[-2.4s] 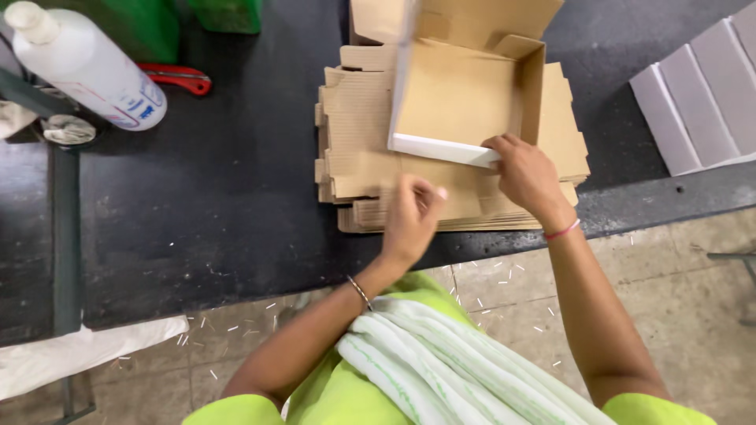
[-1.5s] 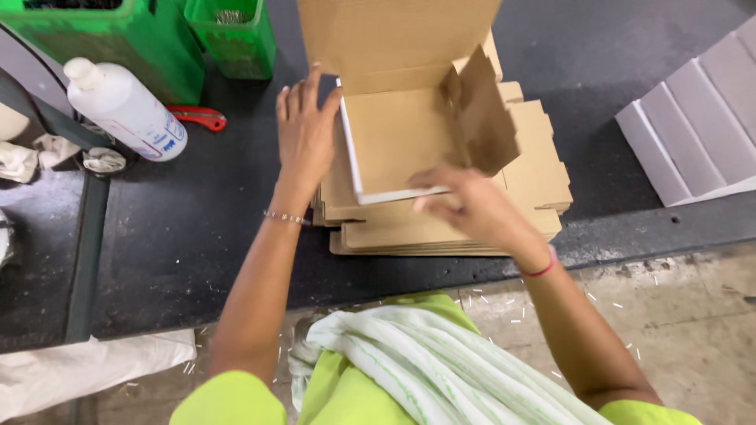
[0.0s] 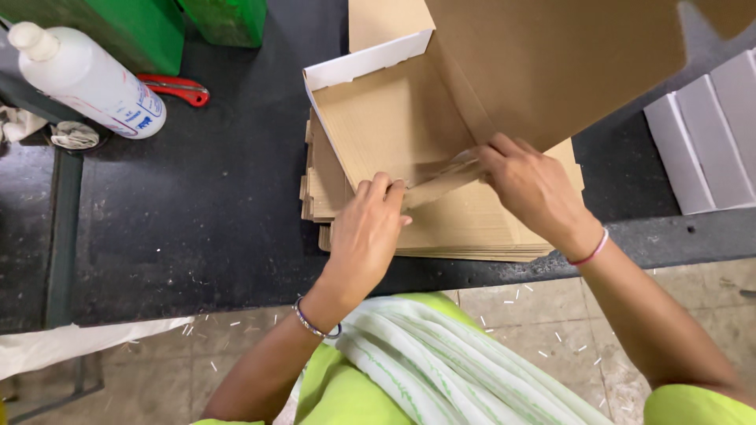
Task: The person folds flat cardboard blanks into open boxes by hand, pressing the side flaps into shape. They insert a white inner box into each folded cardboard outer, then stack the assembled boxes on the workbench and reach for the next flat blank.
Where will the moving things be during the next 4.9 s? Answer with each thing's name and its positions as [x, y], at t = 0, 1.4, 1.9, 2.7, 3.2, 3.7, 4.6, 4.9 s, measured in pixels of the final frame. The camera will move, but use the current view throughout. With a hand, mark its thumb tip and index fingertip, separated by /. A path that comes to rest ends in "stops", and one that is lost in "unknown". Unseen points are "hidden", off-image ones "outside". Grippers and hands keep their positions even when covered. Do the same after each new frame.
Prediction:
white and brown cardboard box: [408, 118] [410, 103] [411, 100] [445, 106] [376, 164] stops
left hand: [408, 220]/[400, 189] [426, 175]/[413, 159] [428, 166]/[416, 166] [536, 205]/[527, 150] [282, 300]/[242, 265] [207, 330]/[204, 305] outside outside
right hand: [487, 178]/[476, 159] [476, 143]/[447, 127] [452, 162]/[446, 150] [544, 87]/[557, 60] [269, 251]/[234, 241] [102, 264]/[82, 255] outside outside

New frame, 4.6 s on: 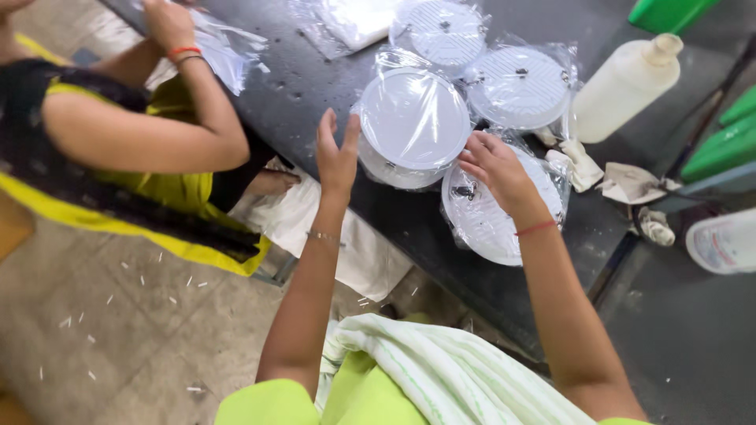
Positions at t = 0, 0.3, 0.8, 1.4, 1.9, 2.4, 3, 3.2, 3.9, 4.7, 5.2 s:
round white light in plastic wrap: [413, 118] [420, 113] [543, 189] outside outside outside outside outside hidden hidden hidden
left hand: [354, 120]/[331, 112] [393, 103]/[366, 87] [497, 180]/[509, 175] outside outside outside outside outside outside outside outside
right hand: [474, 140]/[462, 137] [467, 143]/[466, 130] [545, 287]/[599, 240] outside outside outside outside outside outside outside outside

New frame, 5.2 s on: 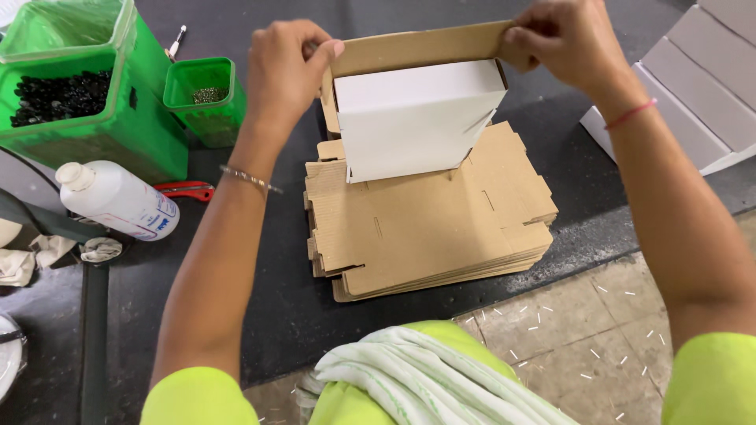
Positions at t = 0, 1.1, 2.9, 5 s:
white and brown cardboard box: [416, 112] [418, 115] hidden [446, 121]
right hand: [509, 38]/[512, 34] [508, 57]/[511, 36] [568, 110]/[564, 119] [355, 174]/[358, 182]

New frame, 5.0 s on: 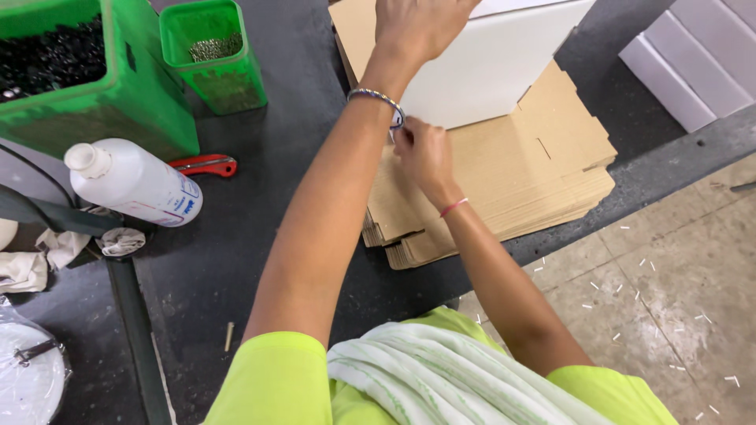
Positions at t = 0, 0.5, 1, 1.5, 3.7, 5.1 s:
white and brown cardboard box: [490, 61] [491, 57] [477, 63] [490, 154] hidden hidden
left hand: outside/[447, 5] outside/[440, 0] [488, 25]/outside [479, 230]/[504, 176] [441, 227]/[413, 209] [352, 273]/[320, 258]
right hand: [393, 131]/[395, 139] [400, 90]/[414, 96] [374, 186]/[354, 178] [543, 187]/[512, 181] [746, 80]/[725, 78] [556, 137]/[555, 136]

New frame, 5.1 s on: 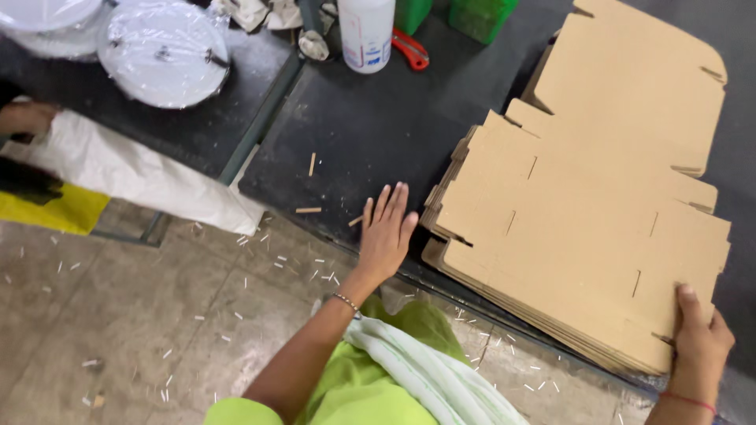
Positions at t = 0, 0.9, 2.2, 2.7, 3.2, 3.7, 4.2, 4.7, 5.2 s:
white and brown cardboard box: [585, 218] [585, 218] [578, 207] [583, 220] [560, 213] [554, 215] [562, 206] [549, 219] [552, 221]
left hand: [416, 219]/[404, 188] [313, 359]/[295, 364] [461, 192]/[464, 173] [516, 241]/[515, 195] [520, 270]/[530, 228] [551, 140]/[523, 123] [539, 158]/[542, 124] [557, 167]/[555, 154] [544, 104]/[543, 132]
right hand: [683, 292]/[682, 292] [666, 276]/[670, 281] [729, 301]/[721, 278] [713, 314]/[702, 300] [540, 235]/[574, 220] [694, 196]/[661, 206] [629, 197]/[667, 189] [598, 193]/[614, 188] [717, 177]/[666, 192]

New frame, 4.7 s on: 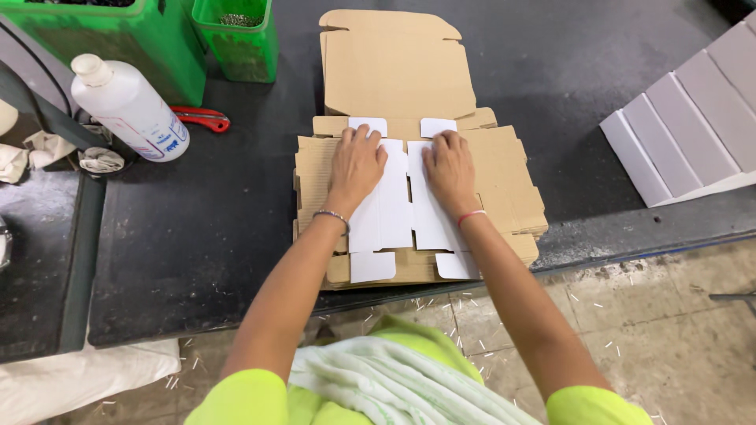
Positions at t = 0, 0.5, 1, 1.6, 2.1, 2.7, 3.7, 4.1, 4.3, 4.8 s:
white and brown cardboard box: [408, 189] [410, 191] [403, 194] [398, 196] [403, 188] [410, 188] [413, 177] [422, 176] [425, 176] [427, 180]
left hand: [384, 147]/[377, 137] [340, 105]/[357, 126] [321, 123]/[329, 127] [400, 326]/[385, 284] [381, 288]/[362, 262] [373, 253]/[365, 226] [331, 86]/[365, 110] [356, 133]/[340, 112] [371, 143]/[348, 130] [365, 153]/[342, 127]
right hand: [425, 149]/[434, 139] [484, 96]/[465, 124] [495, 111]/[466, 125] [426, 315]/[434, 290] [433, 302]/[436, 283] [422, 268]/[415, 252] [425, 250]/[429, 241] [418, 255]/[388, 231] [408, 256]/[389, 239] [411, 256]/[414, 249]

